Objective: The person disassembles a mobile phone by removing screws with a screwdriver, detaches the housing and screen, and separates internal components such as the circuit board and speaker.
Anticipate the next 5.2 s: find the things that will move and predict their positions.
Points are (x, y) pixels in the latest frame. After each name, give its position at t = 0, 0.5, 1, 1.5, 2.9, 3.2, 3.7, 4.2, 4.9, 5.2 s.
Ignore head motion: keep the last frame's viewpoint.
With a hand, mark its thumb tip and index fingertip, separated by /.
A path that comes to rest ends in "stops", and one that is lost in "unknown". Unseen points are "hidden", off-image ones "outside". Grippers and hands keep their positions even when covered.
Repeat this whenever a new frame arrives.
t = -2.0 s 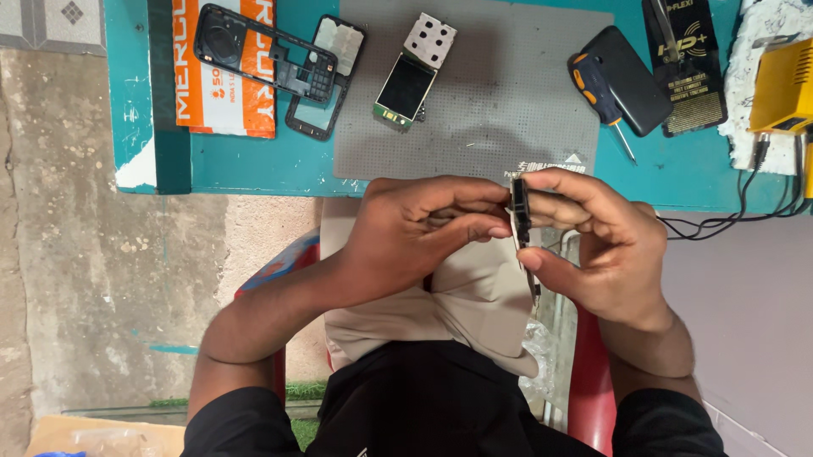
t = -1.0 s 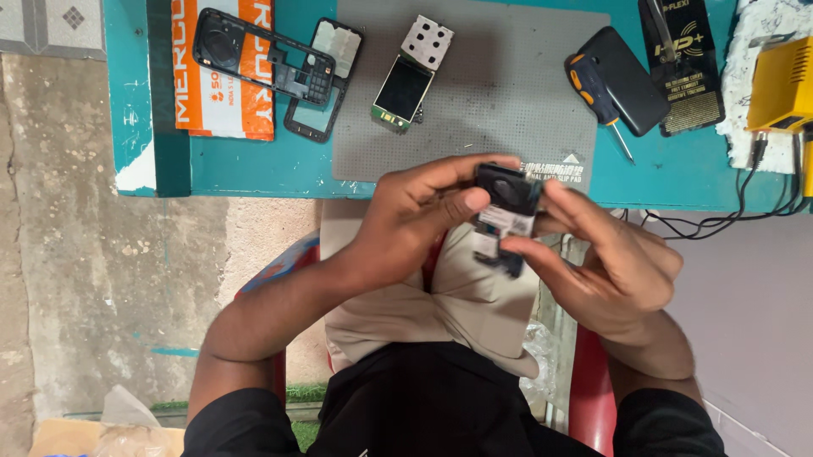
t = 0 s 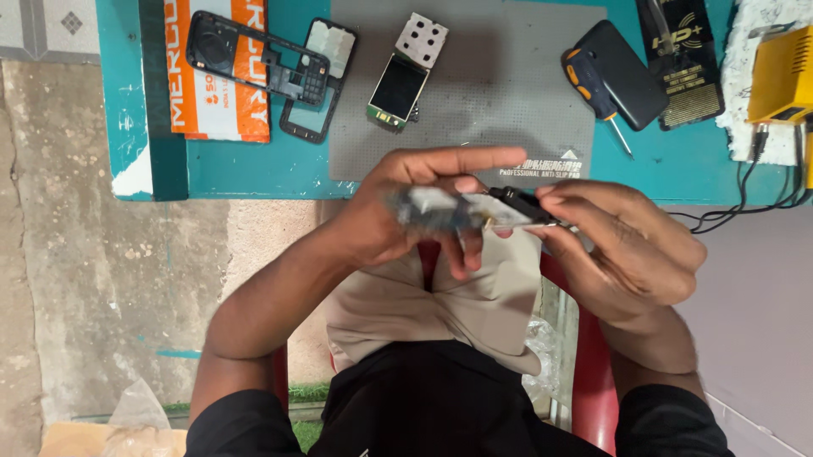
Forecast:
blue phone circuit board with screen and keypad: (476, 213) (460, 173) (473, 169) (495, 187) (487, 204) (466, 206) (454, 215) (444, 178) (463, 169) (460, 190)
left hand: (468, 190)/(513, 162) (486, 218)/(501, 196) (481, 221)/(490, 209) (489, 228)/(490, 210) (495, 233)/(494, 204) (483, 227)/(494, 200) (475, 219)/(494, 197) (470, 215)/(481, 201) (476, 234)/(485, 219) (476, 237)/(483, 226)
right hand: (526, 217)/(549, 190) (511, 221)/(527, 191) (521, 217)/(522, 197) (513, 210)/(514, 200) (511, 206)/(522, 192) (518, 215)/(520, 193) (511, 211)/(519, 196) (515, 218)/(516, 197) (519, 224)/(516, 211) (511, 238)/(518, 211)

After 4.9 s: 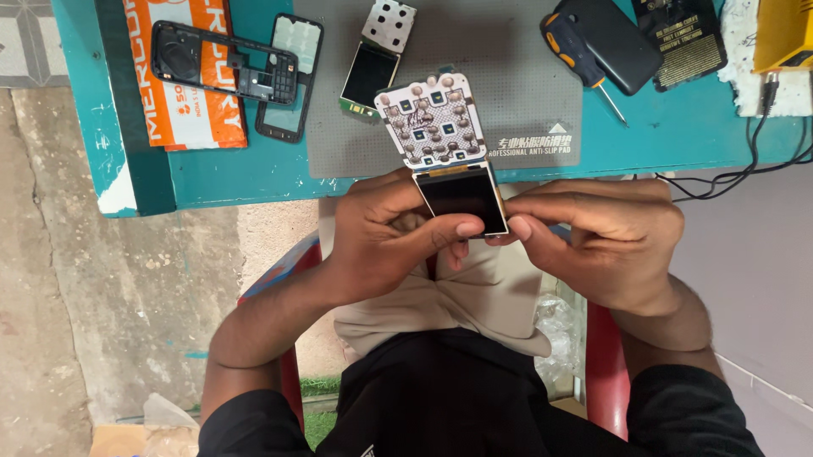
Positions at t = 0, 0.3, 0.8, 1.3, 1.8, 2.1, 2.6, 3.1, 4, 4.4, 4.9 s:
blue phone circuit board with screen and keypad: (446, 160) (443, 182) (426, 162) (425, 147) (433, 147) (437, 157) (425, 148) (429, 152) (433, 152) (431, 149) (400, 182)
small black speaker module: hidden hidden (472, 186) (465, 180) (466, 176) (467, 174) (459, 174) (462, 172) (469, 183) (461, 166) (468, 205)
left hand: (464, 228)/(475, 211) (464, 231)/(473, 218) (465, 214)/(437, 108) (464, 197)/(453, 132) (478, 199)/(460, 145) (483, 198)/(461, 139) (466, 195)/(452, 136) (474, 194)/(453, 137) (471, 202)/(469, 143) (470, 185)/(457, 138) (450, 241)/(462, 151)
right hand: (510, 214)/(505, 200) (500, 230)/(504, 202) (474, 211)/(492, 184) (481, 198)/(485, 184) (480, 190)/(488, 174) (488, 185)/(499, 175) (485, 200)/(486, 178) (479, 193)/(493, 174) (488, 208)/(496, 190) (482, 184)/(496, 171) (463, 245)/(485, 197)

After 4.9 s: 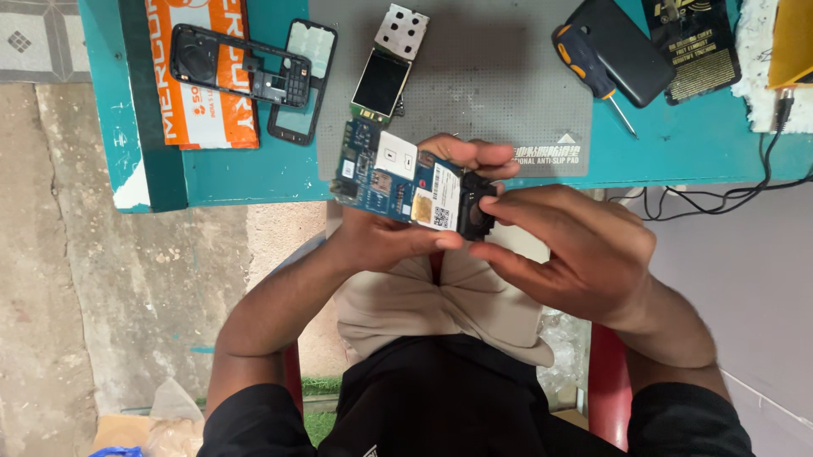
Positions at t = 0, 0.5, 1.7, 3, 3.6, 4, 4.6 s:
blue phone circuit board with screen and keypad: (409, 182) (431, 193) (420, 170) (476, 250) (489, 219) (492, 215) (493, 204)
small black speaker module: (476, 207) (475, 247) (482, 215) (526, 225) (502, 170) (505, 176) (498, 178)
left hand: (457, 242)/(472, 153) (435, 269)/(501, 191) (434, 240)/(474, 167) (490, 218)/(527, 201) (483, 212)/(488, 171) (486, 215)/(481, 177) (488, 216)/(467, 193)
right hand: (470, 247)/(494, 200) (481, 285)/(491, 225) (494, 245)/(521, 169) (529, 201)/(533, 192) (533, 216)/(539, 180) (531, 203)/(539, 168) (521, 188)/(527, 171)

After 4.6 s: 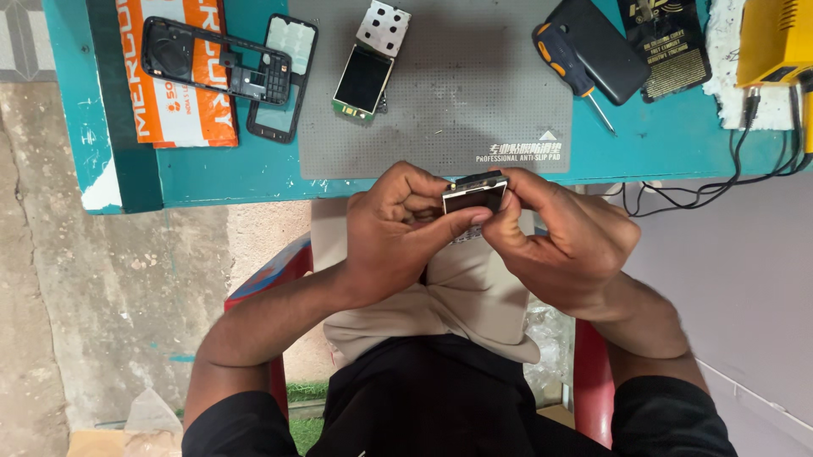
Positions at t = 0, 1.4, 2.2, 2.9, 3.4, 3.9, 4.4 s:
blue phone circuit board with screen and keypad: (474, 203) (458, 206) (478, 198) (473, 205) (478, 208) (474, 223) (474, 226)
small black speaker module: (479, 178) (454, 181) (482, 163) (485, 177) (491, 185) (492, 182) (495, 192)
left hand: (469, 215)/(448, 193) (451, 202)/(442, 175) (471, 220)/(474, 130) (479, 244)/(491, 150) (480, 242)/(500, 152) (466, 246)/(508, 197) (469, 250)/(511, 200)
right hand: (502, 187)/(507, 170) (483, 223)/(490, 195) (475, 214)/(503, 180) (479, 208)/(510, 158) (472, 194)/(503, 147) (491, 196)/(507, 153) (490, 195)/(515, 162)

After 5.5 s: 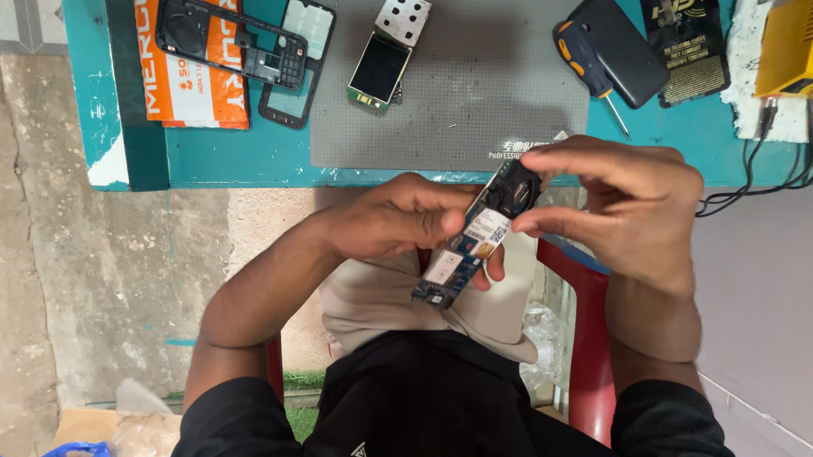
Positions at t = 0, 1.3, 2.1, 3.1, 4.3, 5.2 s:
blue phone circuit board with screen and keypad: (478, 235) (433, 103) (413, 77) (429, 92) (405, 104) (403, 121)
small black speaker module: (514, 190) (487, 136) hidden (470, 115) (458, 142) (510, 119)
left hand: (458, 214)/(508, 234) (462, 148)/(464, 82) (451, 110)/(444, 94) (457, 123)/(439, 85) (424, 142)/(438, 79) (424, 163)/(429, 86)
right hand: (526, 216)/(544, 151) (500, 127)/(491, 119) (471, 132)/(475, 112) (475, 124)/(488, 117) (476, 171)/(478, 135) (516, 153)/(522, 118)

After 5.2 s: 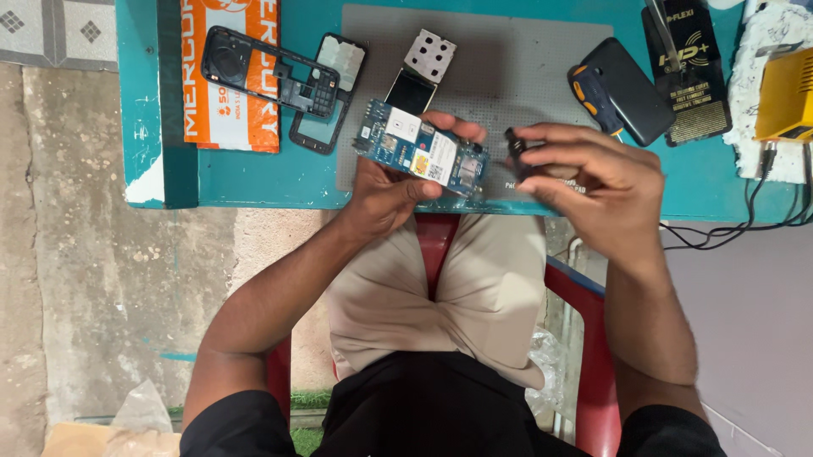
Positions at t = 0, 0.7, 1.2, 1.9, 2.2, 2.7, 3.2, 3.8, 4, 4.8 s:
blue phone circuit board with screen and keypad: (422, 150) (330, 101) (452, 151) (427, 134) (426, 134) (421, 137) (395, 126) (340, 106) (300, 91) (312, 89)
small black speaker module: (518, 152) (555, 97) (530, 107) (540, 119) (522, 132) (516, 131) (513, 122) (508, 124) (505, 125) hidden
left hand: (440, 189)/(446, 120) (358, 125)/(342, 60) (473, 188)/(473, 127) (450, 169)/(448, 108) (447, 169)/(447, 109) (445, 171)/(444, 111) (427, 154)/(410, 97) (371, 125)/(341, 73) (333, 107)/(300, 58) (334, 105)/(312, 57)
right hand: (523, 182)/(530, 152) (579, 103)/(558, 103) (548, 117)/(538, 115) (553, 133)/(552, 109) (517, 155)/(545, 111) (509, 155)/(538, 111) (507, 147)/(527, 119) (502, 149)/(523, 120) (514, 138)/(526, 117) (432, 87)/(400, 61)

